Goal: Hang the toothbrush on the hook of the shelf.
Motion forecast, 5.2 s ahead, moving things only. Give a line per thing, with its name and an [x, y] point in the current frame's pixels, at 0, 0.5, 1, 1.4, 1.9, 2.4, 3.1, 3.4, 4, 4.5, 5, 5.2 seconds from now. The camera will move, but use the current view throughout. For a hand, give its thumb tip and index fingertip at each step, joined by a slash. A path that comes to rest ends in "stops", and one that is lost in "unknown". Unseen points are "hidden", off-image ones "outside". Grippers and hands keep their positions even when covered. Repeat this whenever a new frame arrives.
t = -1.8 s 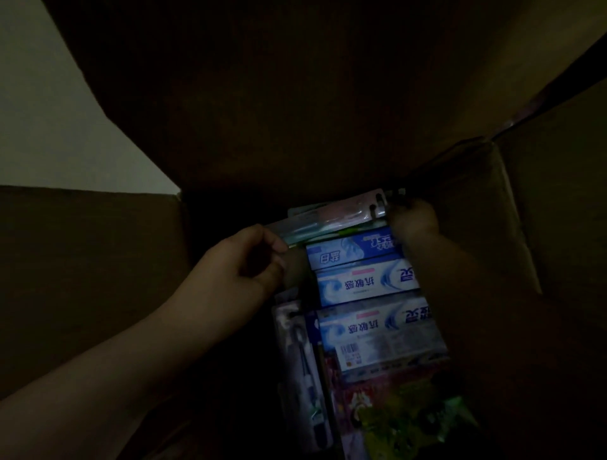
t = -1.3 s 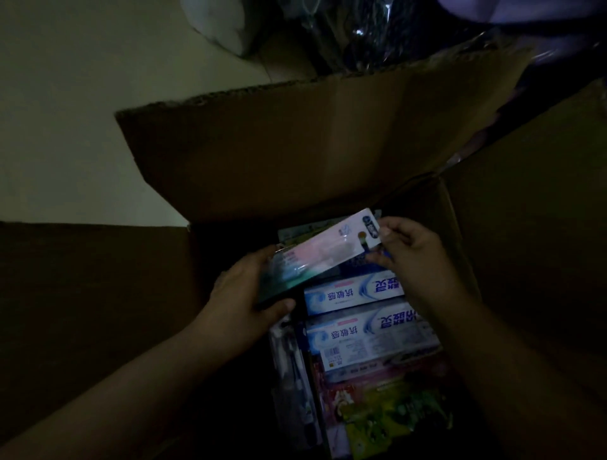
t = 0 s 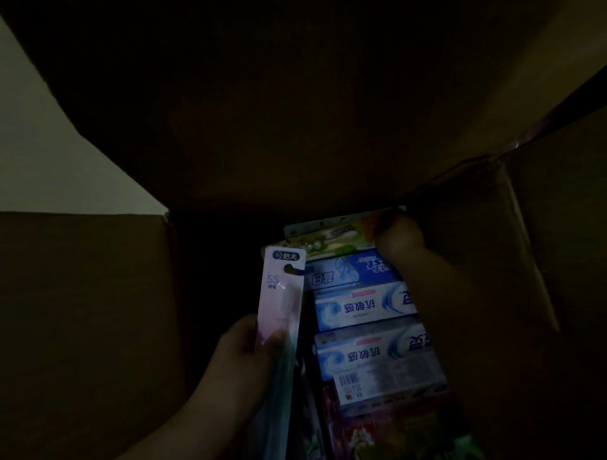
pink and teal toothbrush pack: [279, 351] [280, 350] [279, 361] [271, 445] hidden hidden hidden hidden outside [260, 370] [261, 362] [264, 368]
green and orange toothbrush pack: [337, 238] [317, 244] [322, 247] [350, 284] hidden hidden hidden outside [300, 435] [302, 385] [301, 373] [302, 375]
toothbrush pack with light blue back: hidden hidden hidden [344, 261] outside hidden outside outside [299, 382] [302, 334] [303, 317] [306, 317]
green and orange toothbrush pack: hidden hidden hidden hidden [376, 234] [376, 234] [376, 234] [376, 234] [376, 234] [340, 240] [340, 247] [345, 248]
left hand: [279, 326]/[286, 322] [281, 327]/[285, 318] [282, 328]/[289, 325] [286, 355]/[295, 349] outside unknown
right hand: [375, 222]/[379, 227] [353, 231]/[360, 220] [359, 228]/[359, 221] [425, 248]/[423, 234] outside unknown

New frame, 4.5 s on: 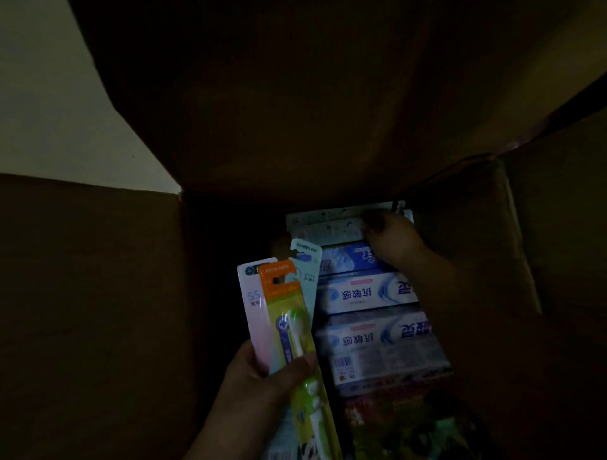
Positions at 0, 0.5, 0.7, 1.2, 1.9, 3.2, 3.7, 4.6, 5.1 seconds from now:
pink and teal toothbrush pack: [263, 346] [263, 341] [264, 346] outside hidden outside [149, 446] [246, 353] [247, 292]
green and orange toothbrush pack: [299, 365] [299, 353] [299, 356] outside hidden outside outside [283, 379] hidden
toothbrush pack with light blue back: [302, 318] [304, 302] [305, 303] [325, 383] hidden outside [260, 452] [295, 325] [299, 286]
green and orange toothbrush pack: [341, 230] [341, 238] [345, 239] [456, 295] hidden hidden hidden [280, 453] [283, 341]
left hand: [326, 368]/[303, 340] [320, 372]/[309, 336] [324, 369]/[307, 341] outside/[331, 429] unknown
right hand: [363, 222]/[362, 214] [368, 229]/[367, 217] [373, 226]/[369, 221] [448, 285]/[442, 281] [593, 356]/outside outside/[312, 436] outside [377, 242]/[375, 228] [381, 224]/[384, 215]

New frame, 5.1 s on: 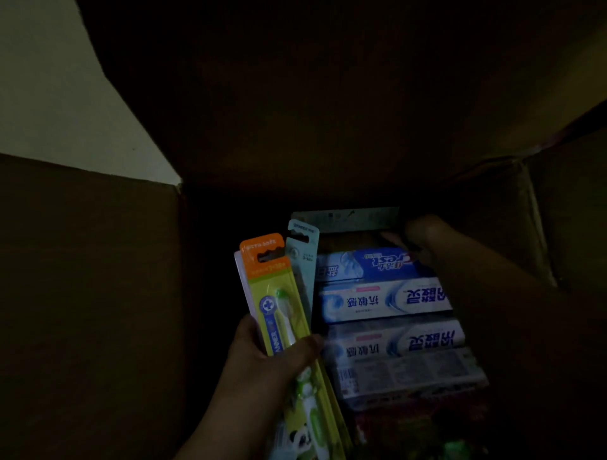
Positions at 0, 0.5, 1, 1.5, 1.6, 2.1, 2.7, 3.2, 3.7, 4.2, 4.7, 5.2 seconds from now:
pink and teal toothbrush pack: [248, 294] [253, 295] [236, 315] hidden hidden hidden hidden hidden hidden hidden hidden hidden
toothbrush pack with light blue back: [303, 289] [310, 287] [308, 304] hidden hidden hidden hidden hidden hidden hidden hidden hidden
green and orange toothbrush pack: [289, 351] [294, 355] [292, 405] hidden hidden hidden hidden hidden hidden hidden hidden hidden
green and orange toothbrush pack: [346, 220] [342, 230] [361, 247] hidden hidden hidden hidden hidden hidden hidden hidden hidden
left hand: [318, 338]/[296, 313] [332, 355]/[304, 325] [330, 392]/[303, 347] unknown
right hand: [389, 228]/[392, 219] [390, 227]/[388, 216] [423, 227]/[422, 216] unknown

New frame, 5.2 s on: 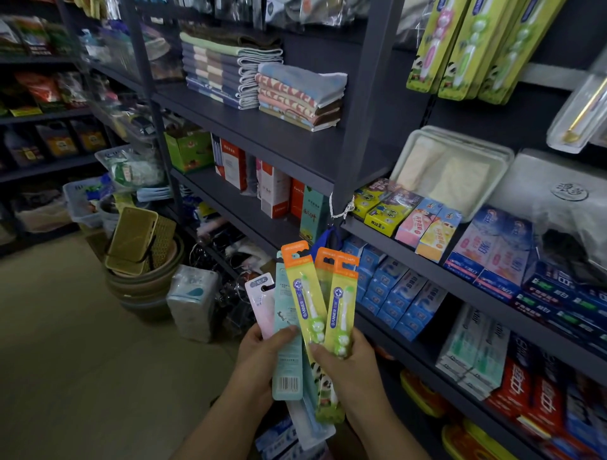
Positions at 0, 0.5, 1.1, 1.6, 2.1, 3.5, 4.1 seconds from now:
pink and teal toothbrush pack: [271, 332] [272, 336] [292, 345] [286, 345] [286, 349] [283, 343] [305, 334]
toothbrush pack with light blue back: [287, 327] [285, 325] [305, 322] [303, 322] [304, 313] [297, 339] [294, 391]
green and orange toothbrush pack: [338, 337] [348, 337] [330, 337] [324, 355] [321, 378] [270, 266] [278, 327]
left hand: [298, 329]/[296, 322] [297, 330]/[299, 321] [314, 334]/[314, 318] [314, 328]/[307, 306] [306, 315]/[303, 296] [302, 322]/[290, 301] [300, 308]/[298, 302]
right hand: [307, 347]/[319, 330] [326, 328]/[333, 317] [311, 327]/[307, 321] [313, 330]/[318, 305] [299, 339]/[305, 327] [296, 352]/[298, 334] [299, 353]/[303, 347]

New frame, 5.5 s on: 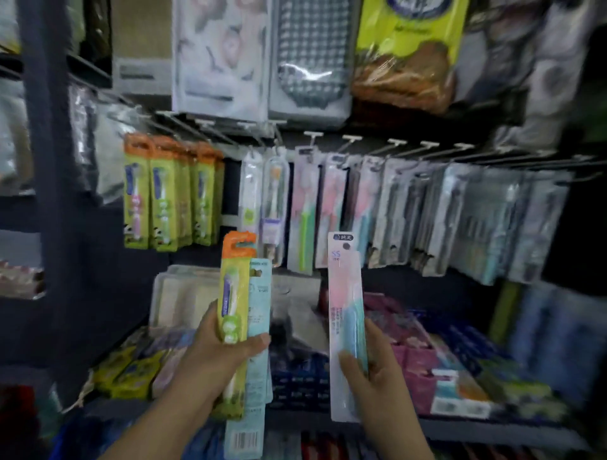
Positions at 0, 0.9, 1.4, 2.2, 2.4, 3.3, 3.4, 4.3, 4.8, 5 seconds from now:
pink and teal toothbrush pack: [347, 325] [379, 237] [376, 221] [370, 212] stops
toothbrush pack with light blue back: [254, 358] [306, 284] [289, 281] [272, 294] [258, 299] [196, 310] [187, 310] [129, 278] [123, 267] [115, 270]
green and orange toothbrush pack: [233, 324] [286, 272] [269, 266] [251, 272] [239, 276] [170, 289] [160, 288] [108, 249] [105, 239] [98, 243]
green and orange toothbrush pack: hidden hidden hidden [280, 292] [267, 295] [244, 264] [229, 260] [211, 244] [199, 234] [207, 229]
left hand: [269, 334]/[248, 302] [317, 284]/[302, 259] [302, 277]/[284, 248] [284, 283]/[266, 257] [270, 288]/[255, 260] [203, 294]/[191, 277] [194, 294]/[182, 278] [140, 266]/[133, 245] [134, 256]/[126, 236] [128, 260]/[120, 239]
right hand: [340, 348]/[353, 312] [385, 252]/[393, 228] [373, 235]/[391, 212] [273, 274]/[273, 270] [256, 277]/[259, 275] [239, 256]/[228, 253] [233, 256]/[221, 246] [207, 238]/[206, 242] [195, 230]/[195, 231] [207, 227]/[205, 228]

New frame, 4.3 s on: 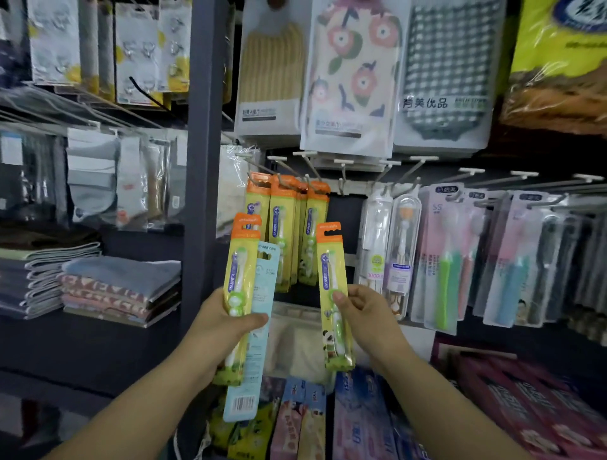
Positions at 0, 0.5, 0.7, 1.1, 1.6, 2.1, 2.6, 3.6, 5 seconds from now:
toothbrush pack with light blue back: [256, 332] [250, 319] [244, 323] [242, 325] [241, 327] [241, 327] [242, 328] [248, 334] [254, 340]
green and orange toothbrush pack: [237, 299] [234, 287] [228, 291] [226, 294] [227, 295] [226, 296] [226, 296] [227, 305] [233, 312]
green and orange toothbrush pack: [335, 296] [320, 283] [330, 278] [325, 288] [315, 244] [317, 239] [314, 235] [310, 234] [332, 237]
left hand: [268, 319]/[259, 295] [261, 307]/[253, 284] [256, 312]/[247, 287] [254, 313]/[245, 290] [253, 317]/[245, 291] [252, 318]/[244, 291] [253, 320]/[244, 293] [258, 321]/[250, 299] [264, 331]/[257, 310]
right hand: [332, 289]/[328, 293] [318, 279]/[314, 279] [329, 276]/[327, 277] [326, 283]/[323, 283] [317, 239]/[317, 235] [320, 232]/[323, 235] [309, 251]/[314, 262] [296, 238]/[309, 241] [324, 236]/[329, 231]

